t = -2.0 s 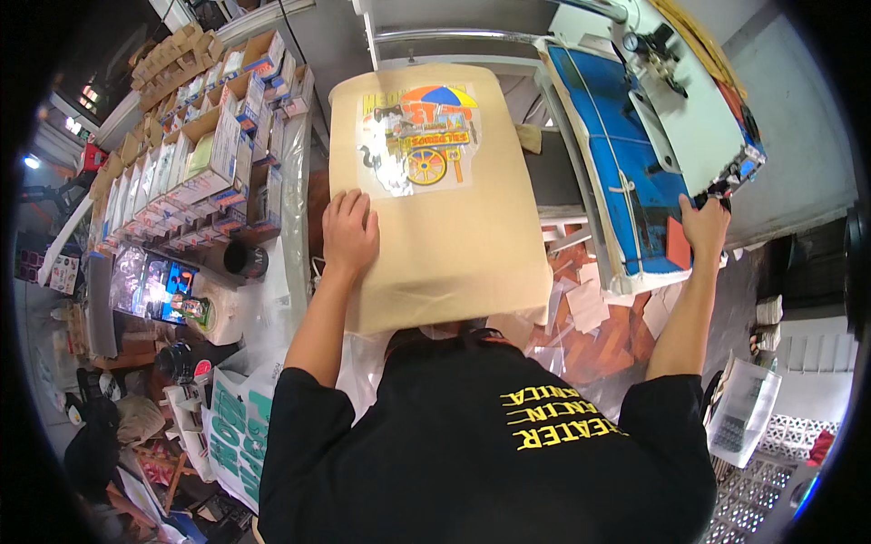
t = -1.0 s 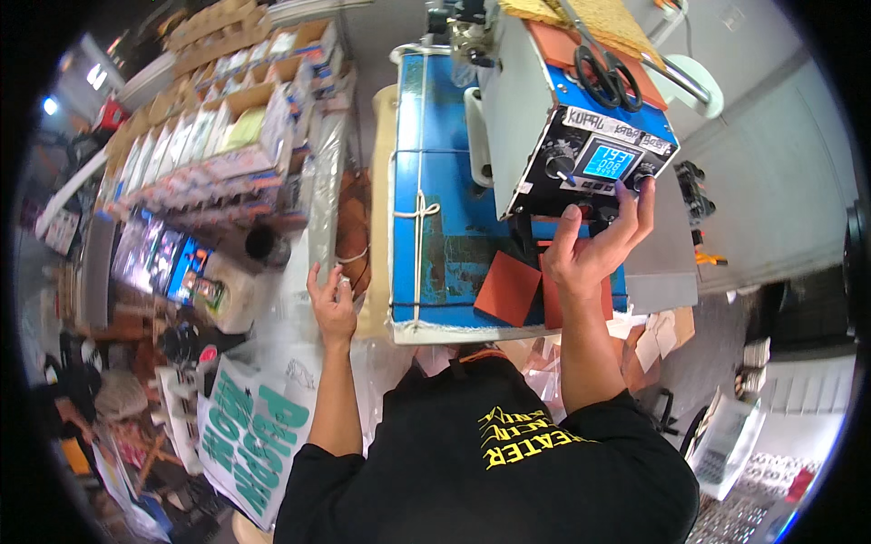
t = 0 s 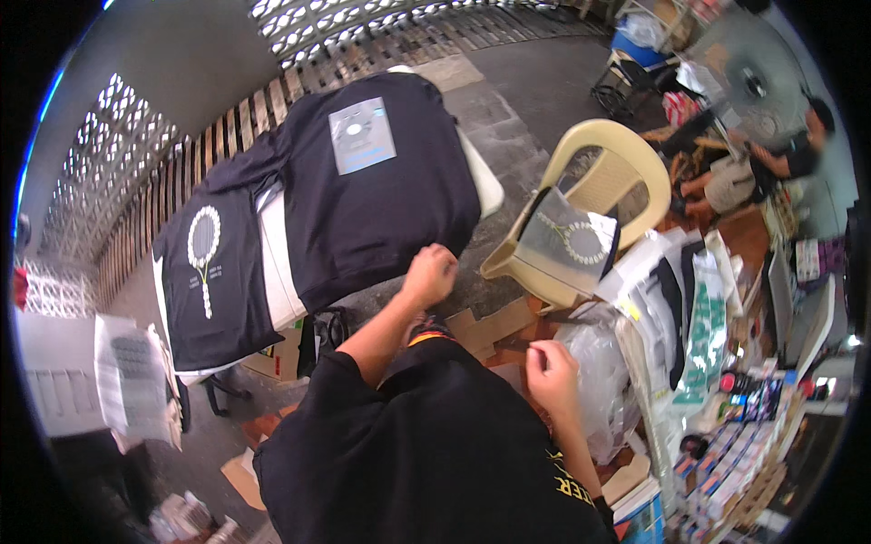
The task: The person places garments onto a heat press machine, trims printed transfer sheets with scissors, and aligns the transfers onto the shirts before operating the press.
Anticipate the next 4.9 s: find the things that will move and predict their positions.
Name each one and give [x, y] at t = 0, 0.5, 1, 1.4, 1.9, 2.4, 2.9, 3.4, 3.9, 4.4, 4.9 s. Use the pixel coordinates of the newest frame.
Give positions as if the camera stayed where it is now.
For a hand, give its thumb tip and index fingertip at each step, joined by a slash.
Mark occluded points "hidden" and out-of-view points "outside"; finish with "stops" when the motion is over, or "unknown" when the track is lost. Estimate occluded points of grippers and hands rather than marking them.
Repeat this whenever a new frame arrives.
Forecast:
black hoodie with cat print: [374, 184] [374, 184] [374, 184] [391, 187] [386, 177] [418, 193] [459, 271] [466, 393] outside outside outside
translucent gray transfer film: [362, 136] [343, 128] [395, 98] [608, 221] [577, 413] [629, 430] [635, 415] [643, 461] hidden hidden hidden
left hand: [450, 268]/[451, 266] [363, 217]/[344, 198] [362, 217]/[345, 199] [318, 118]/[309, 106] [361, 98]/[363, 103] [372, 88]/[374, 92] [420, 212]/[427, 177] [467, 407]/[482, 405] [505, 458]/[544, 444] outside unknown
right hand: [534, 350]/[537, 346] [365, 186]/[359, 175] [447, 82]/[448, 79] [621, 273]/[622, 270] [537, 445]/[542, 443] [613, 458]/[613, 455] [633, 410]/[634, 408] [456, 403]/[485, 392] outside outside unknown

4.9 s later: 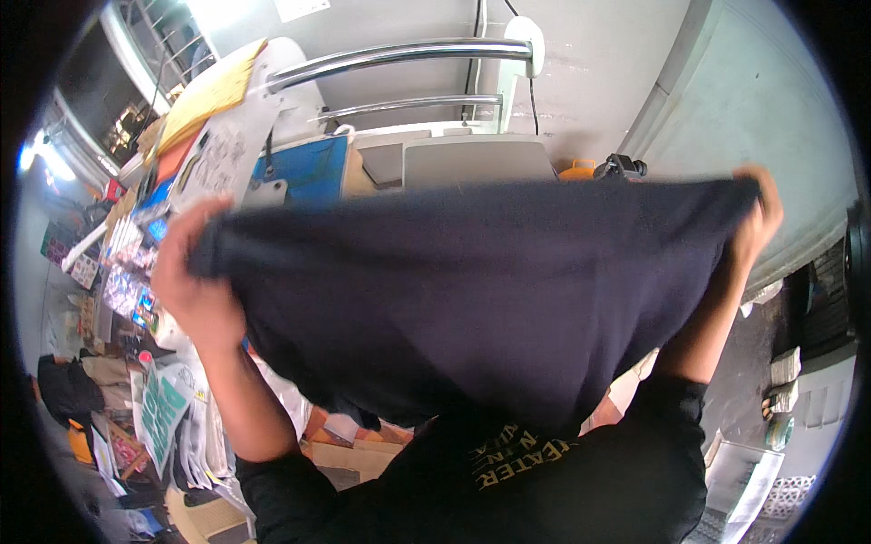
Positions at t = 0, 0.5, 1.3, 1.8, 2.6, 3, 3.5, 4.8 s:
black hoodie with cat print: [476, 292] [474, 249] [481, 228] [476, 238] [485, 238] stops
left hand: [223, 238]/[212, 204] [371, 155]/[363, 157] [449, 156]/[443, 142] [420, 140]/[412, 140] [451, 153]/[448, 140] unknown
right hand: [745, 180]/[739, 173] [551, 149]/[546, 154] [549, 171]/[553, 163] [539, 183]/[537, 189] [487, 178]/[483, 168] [498, 166]/[493, 158] [490, 180]/[482, 170] [585, 328]/[582, 328]

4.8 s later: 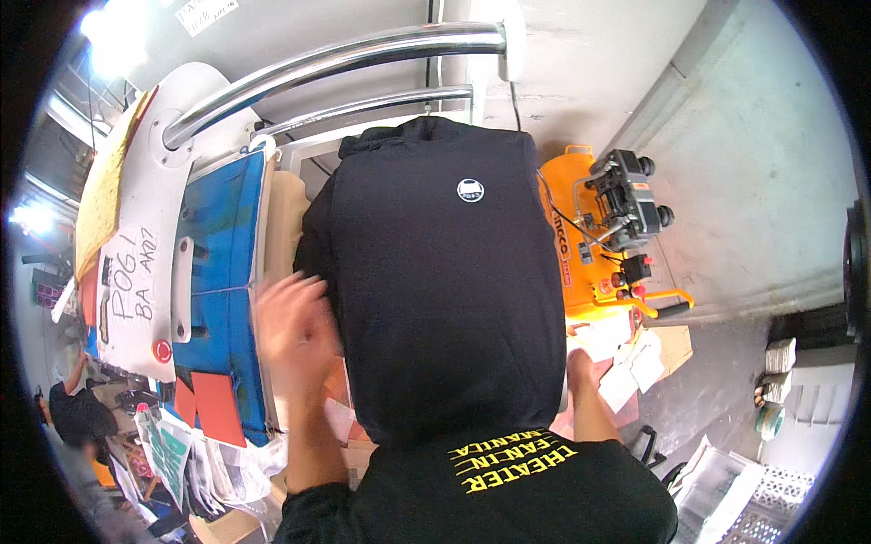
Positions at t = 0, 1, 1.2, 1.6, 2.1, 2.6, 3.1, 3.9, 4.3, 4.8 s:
blue and white heat press head: [184, 272] [218, 301] [243, 323] [357, 256] [476, 239] [419, 290] stops
beige T-shirt with colorful print: [283, 224] [283, 224] [283, 224] [283, 224] [283, 224] [229, 339] [208, 419] outside outside outside
left hand: [314, 300]/[316, 286] [230, 388]/[199, 386] [309, 440]/[283, 432] [209, 450]/[207, 448] [204, 417]/[201, 411] [201, 395]/[210, 395] [168, 495]/[167, 482] outside outside [227, 510]/[214, 507]
right hand: [574, 350]/[570, 351] [424, 485]/[415, 469] [395, 478]/[387, 470] [337, 374]/[439, 384] [583, 315]/[625, 303] [303, 389]/[317, 368] [189, 374]/[197, 336] outside [303, 511]/[300, 504] [320, 457]/[322, 452]

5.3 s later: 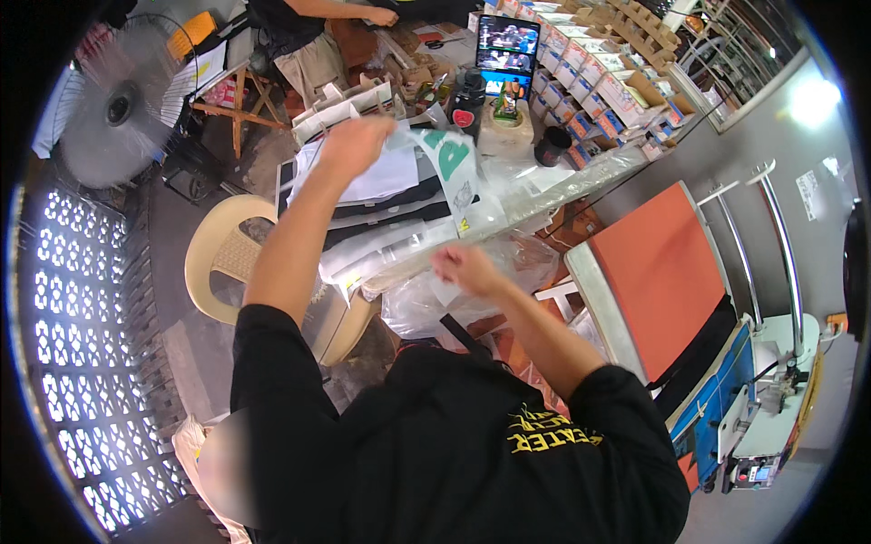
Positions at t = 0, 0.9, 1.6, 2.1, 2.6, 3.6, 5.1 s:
transfer sheet with green lettering: [446, 163] [396, 168] stops
white T-shirt: [367, 174] [472, 280] [588, 426] [518, 466] [508, 449] [560, 371] [610, 305]
left hand: [379, 137]/[388, 133] [409, 261]/[407, 251] [568, 448]/[570, 444] [510, 469]/[535, 461] [489, 461]/[500, 453] [560, 292]/[556, 290] [532, 206]/[526, 209]
right hand: [434, 261]/[433, 266] [538, 328]/[525, 292] [576, 506]/[585, 501] [501, 476]/[502, 475] [498, 460]/[488, 459] [575, 446]/[578, 443] [636, 401]/[626, 400]

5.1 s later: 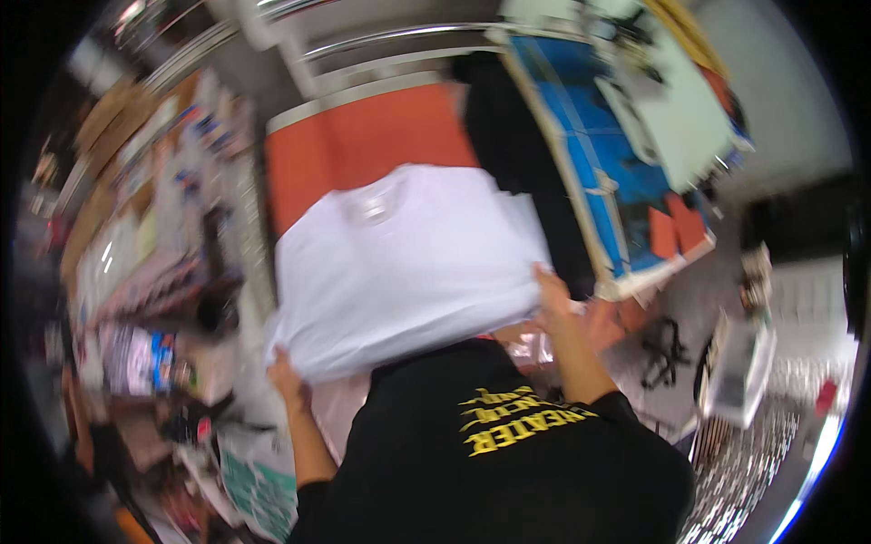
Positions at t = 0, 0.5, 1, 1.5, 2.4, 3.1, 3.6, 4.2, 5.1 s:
small red square pad: [663, 233] [660, 223] [390, 280] hidden hidden hidden hidden hidden hidden
black-handled scissors: hidden hidden hidden hidden hidden hidden hidden [721, 78] [408, 306]
translucent neck label transfer sheet: hidden hidden hidden hidden hidden [247, 370] [250, 361] [267, 282] [269, 259]
left hand: [284, 347]/[289, 343] [264, 340]/[268, 341] [364, 285]/[362, 268] [344, 174]/[347, 164] [351, 199]/[344, 196] [302, 282]/[284, 284] [256, 367]/[243, 371] [249, 299]/[246, 288] [234, 245]/[224, 213]
right hand: [533, 264]/[527, 265] [651, 231]/[683, 233] [398, 280]/[395, 265] [390, 206]/[388, 196] [391, 186]/[393, 180] [375, 233]/[370, 198] unknown

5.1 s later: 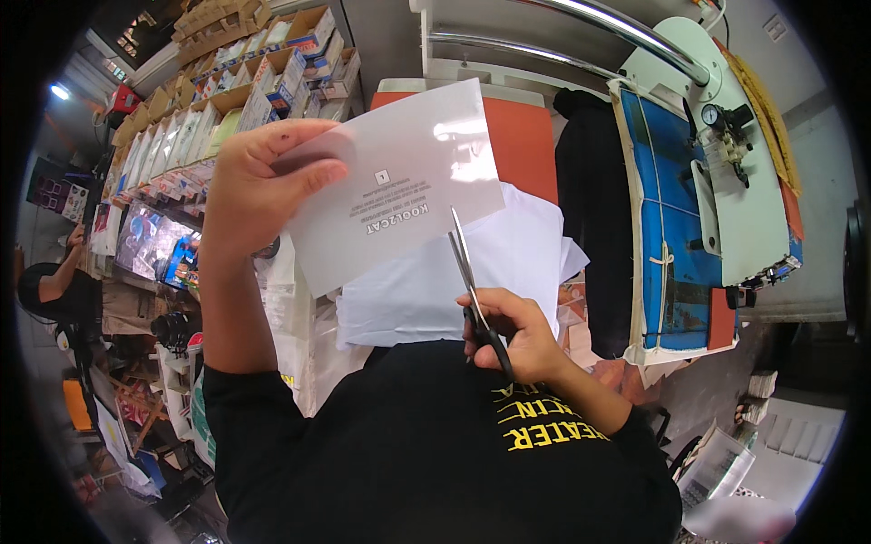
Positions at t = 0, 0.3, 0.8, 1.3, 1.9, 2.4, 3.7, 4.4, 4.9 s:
black-handled scissors: [475, 302] [468, 293] [462, 287] [461, 264] [462, 286] [461, 285] [467, 280] stops
translucent neck label transfer sheet: [392, 197] [396, 202] [400, 219] [412, 201] [391, 199] [388, 199] [380, 192] [384, 182] [395, 182]
left hand: [339, 170]/[341, 135] [343, 173]/[346, 137] [347, 190]/[353, 156] [331, 226]/[367, 177] [381, 192]/[394, 157] [386, 196]/[397, 166] [392, 185]/[397, 185] [394, 185]/[398, 183] [403, 187]/[406, 185]
right hand: [476, 367]/[460, 301] [460, 363]/[454, 292] [443, 343]/[449, 290] [431, 313]/[443, 268] [446, 343]/[453, 289] [443, 338]/[451, 292] [446, 335]/[454, 288] [442, 325]/[452, 283] [446, 320]/[455, 283]

